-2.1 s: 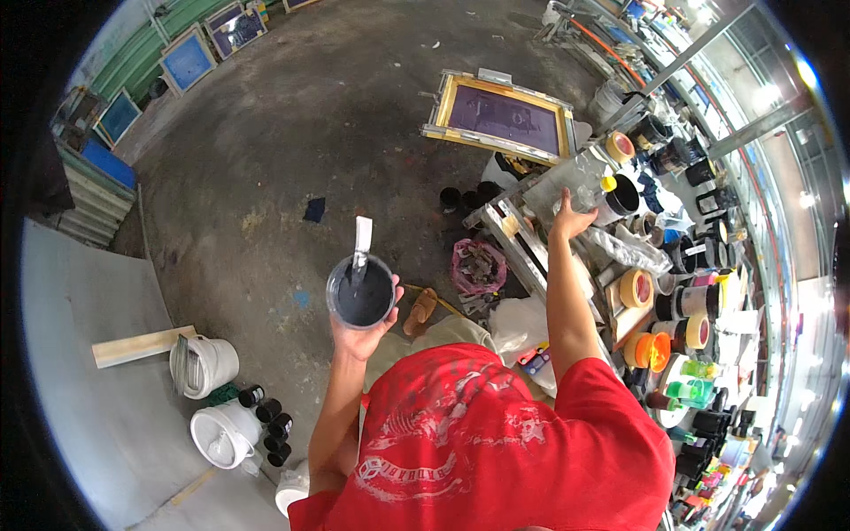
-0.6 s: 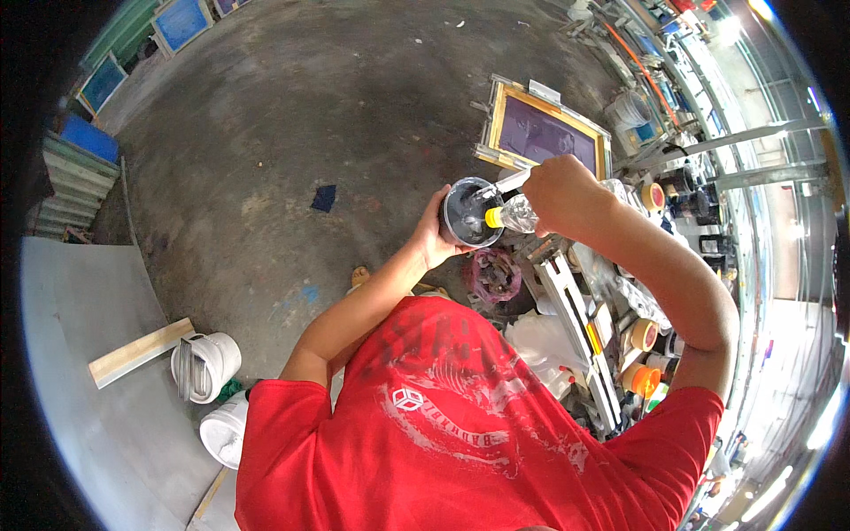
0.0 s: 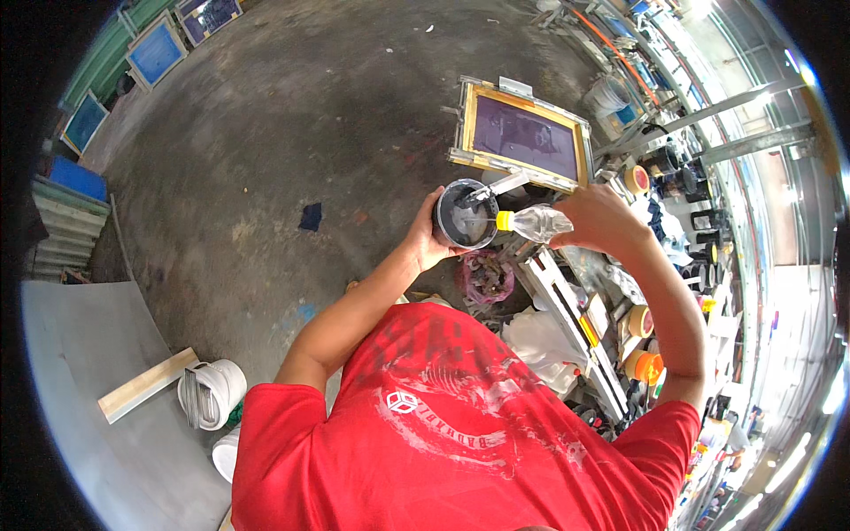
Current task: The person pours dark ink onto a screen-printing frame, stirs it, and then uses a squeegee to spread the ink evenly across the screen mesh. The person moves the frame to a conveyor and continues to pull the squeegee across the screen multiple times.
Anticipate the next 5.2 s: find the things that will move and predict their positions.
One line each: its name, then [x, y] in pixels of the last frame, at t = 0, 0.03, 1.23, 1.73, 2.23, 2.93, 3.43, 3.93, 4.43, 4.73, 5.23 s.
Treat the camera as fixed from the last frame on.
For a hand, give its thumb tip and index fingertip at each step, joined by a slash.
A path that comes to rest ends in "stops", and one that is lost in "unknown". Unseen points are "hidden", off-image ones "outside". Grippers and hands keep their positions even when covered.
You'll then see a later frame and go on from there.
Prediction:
clear plastic cup of dark ink: [466, 215] [469, 215] [459, 236] [474, 233] [462, 229] [434, 227] [425, 219] [438, 221] stops
flat white stirring spatula: [499, 186] [501, 186] [492, 213] [494, 246] [492, 242] [459, 238] [466, 231] [489, 226] [492, 224] [473, 238] [472, 243]
clear plastic bottle with yellow cap: [541, 223] [544, 225] [606, 248] stops
left hand: [440, 188]/[470, 197] [441, 187]/[471, 196] [438, 209]/[466, 215] [452, 200]/[481, 211] [438, 205]/[470, 211] [419, 210]/[441, 216] [418, 201]/[438, 207] [430, 201]/[450, 210] [436, 208]/[452, 210] [437, 203]/[454, 209] [432, 200]/[452, 209]
right hand: [555, 249]/[566, 222] [557, 250]/[568, 224] [559, 240]/[552, 228] [510, 272]/[498, 246] [507, 246]/[505, 241] [462, 247]/[462, 239] [466, 237]/[471, 239] [491, 236]/[497, 238] [496, 228]/[499, 231] [481, 234]/[482, 231] [477, 234]/[482, 237]

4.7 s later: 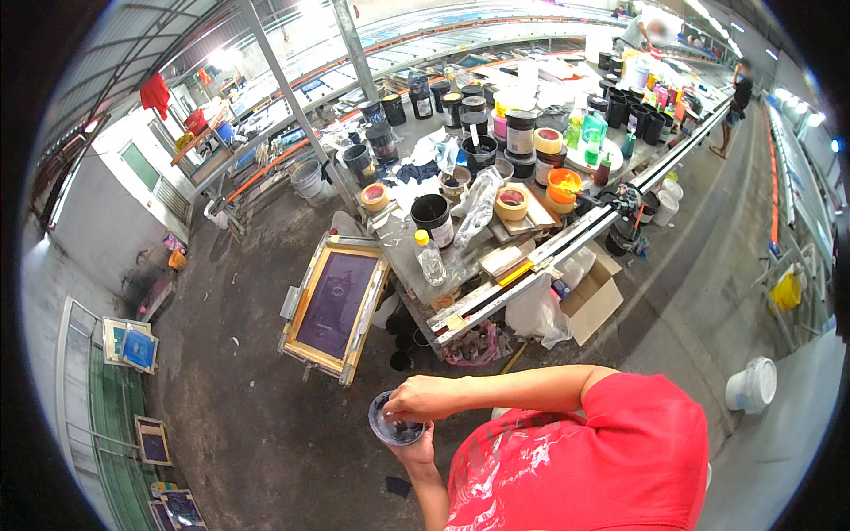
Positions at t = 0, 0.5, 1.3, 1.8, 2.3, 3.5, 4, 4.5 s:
flat white stirring spatula: [397, 423] [402, 424] [379, 403] [378, 405] [374, 414] [398, 411] [399, 410] [399, 404]
right hand: [394, 418]/[394, 413] [394, 421]/[399, 413] [393, 401]/[382, 394] [390, 400]/[383, 396] [393, 402]/[381, 401] [403, 398]/[400, 398] [402, 398]/[397, 398] [403, 390]/[397, 391]

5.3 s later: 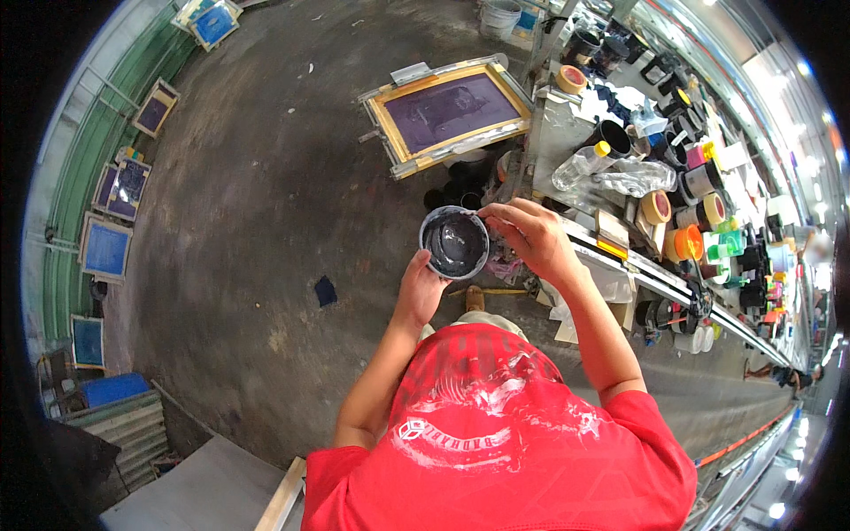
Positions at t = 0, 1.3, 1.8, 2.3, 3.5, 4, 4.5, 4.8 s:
flat white stirring spatula: [475, 216] [503, 223] [498, 218] [497, 217] [499, 233] [493, 241] [492, 238] [511, 215]
left hand: [425, 249]/[444, 230] [433, 240]/[451, 227] [427, 247]/[442, 233] [431, 251]/[445, 233] [440, 249]/[455, 232] [436, 242]/[451, 227] [452, 240]/[463, 218] [436, 245]/[450, 228]
right hand: [496, 225]/[489, 214] [503, 234]/[508, 233] [507, 227]/[513, 227] [501, 226]/[505, 227] [502, 233]/[503, 229] [498, 232]/[502, 230] [502, 226]/[503, 224] [516, 219]/[519, 216]

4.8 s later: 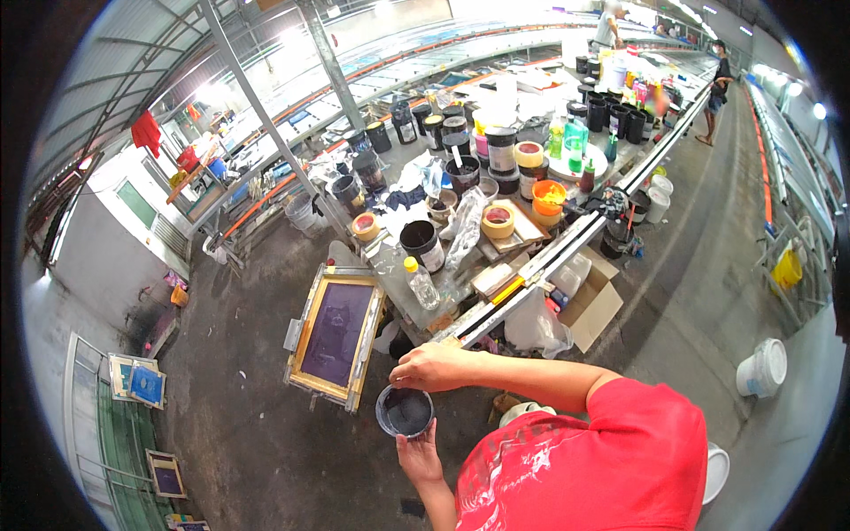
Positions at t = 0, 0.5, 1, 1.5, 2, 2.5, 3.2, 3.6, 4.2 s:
clear plastic cup of dark ink: [405, 410] [403, 417] [399, 412] [398, 406] [404, 405] [408, 409] [417, 407] [401, 422] [388, 400]
flat white stirring spatula: [397, 389] [394, 397] [396, 388] [406, 400] [399, 405] [390, 389] [402, 394] [389, 391] [377, 370]
clear plastic bottle with yellow cap: [422, 285] [422, 285] [422, 285] [422, 285] [422, 285] [422, 285] [422, 285] [422, 285] [409, 332]
left hand: [398, 437]/[400, 416] [395, 442]/[398, 420] [392, 439]/[395, 417] [396, 432]/[394, 411] [401, 431]/[398, 417] [406, 436]/[402, 422] [410, 432]/[410, 415] [398, 450]/[396, 428] [387, 425]/[382, 408]
right hand: [400, 389]/[404, 382] [398, 394]/[399, 389] [397, 388]/[406, 383] [411, 396]/[407, 396] [405, 391]/[400, 389] [405, 381]/[399, 381] [398, 392]/[397, 382] [423, 304]/[440, 276] [426, 352]/[414, 318]

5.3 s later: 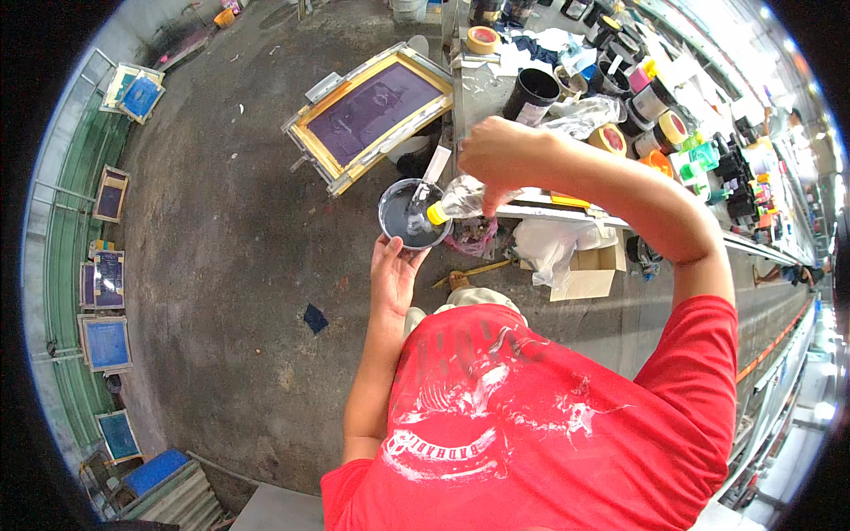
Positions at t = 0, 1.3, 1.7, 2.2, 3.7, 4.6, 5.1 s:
clear plastic cup of dark ink: [414, 214] [373, 253] [340, 260] [336, 190] [332, 134] stops
flat white stirring spatula: [432, 173] [379, 225] [318, 245] [331, 152] [337, 118] [344, 122] [348, 123]
clear plastic bottle with yellow cap: [465, 198] [512, 127] stops
left hand: [395, 238]/[398, 225] [354, 278]/[358, 260] [320, 285]/[329, 267] [316, 210]/[325, 198] [311, 143]/[322, 138] stops
right hand: [494, 215]/[496, 173] [382, 214]/[378, 207] [347, 252]/[333, 244] [345, 157]/[340, 153] [344, 118]/[346, 117] [349, 120]/[352, 121] [353, 122]/[356, 123]

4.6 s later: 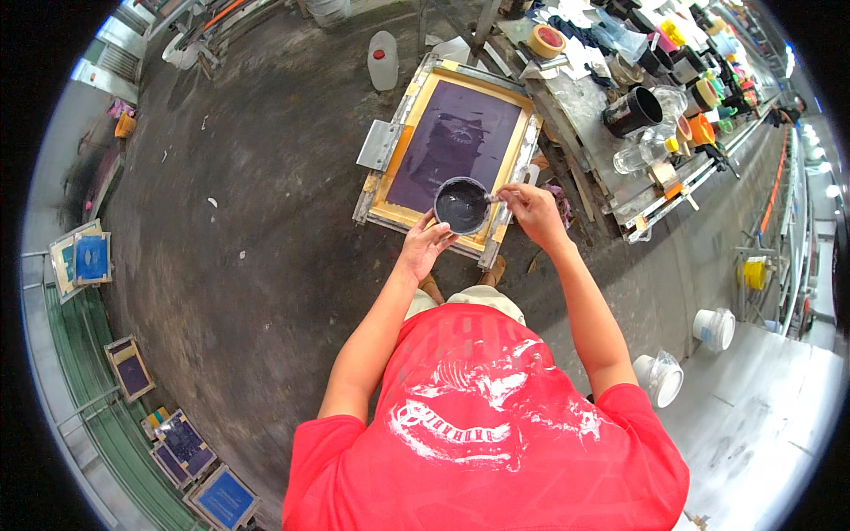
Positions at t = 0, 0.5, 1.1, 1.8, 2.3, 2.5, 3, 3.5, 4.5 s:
clear plastic cup of dark ink: [462, 206] [462, 205] [462, 206] [460, 204] [459, 204] [458, 211] [463, 204] [469, 205] [477, 220]
flat white stirring spatula: [493, 198] [493, 195] [487, 189] [468, 221] [465, 224] [473, 204] [483, 210] [483, 197] [491, 188]
left hand: [446, 228]/[441, 208] [446, 227]/[438, 207] [444, 226]/[439, 208] [439, 220]/[440, 206] [438, 222]/[439, 205] [435, 225]/[437, 208] [446, 224]/[439, 205] [450, 225]/[443, 206] [455, 239]/[456, 221]
right hand: [504, 195]/[501, 192] [505, 194]/[501, 191] [516, 202]/[509, 191] [493, 234]/[474, 227] [490, 235]/[470, 228] [503, 221]/[480, 213] [498, 205]/[494, 202] [502, 202]/[497, 197] [533, 182]/[554, 147]

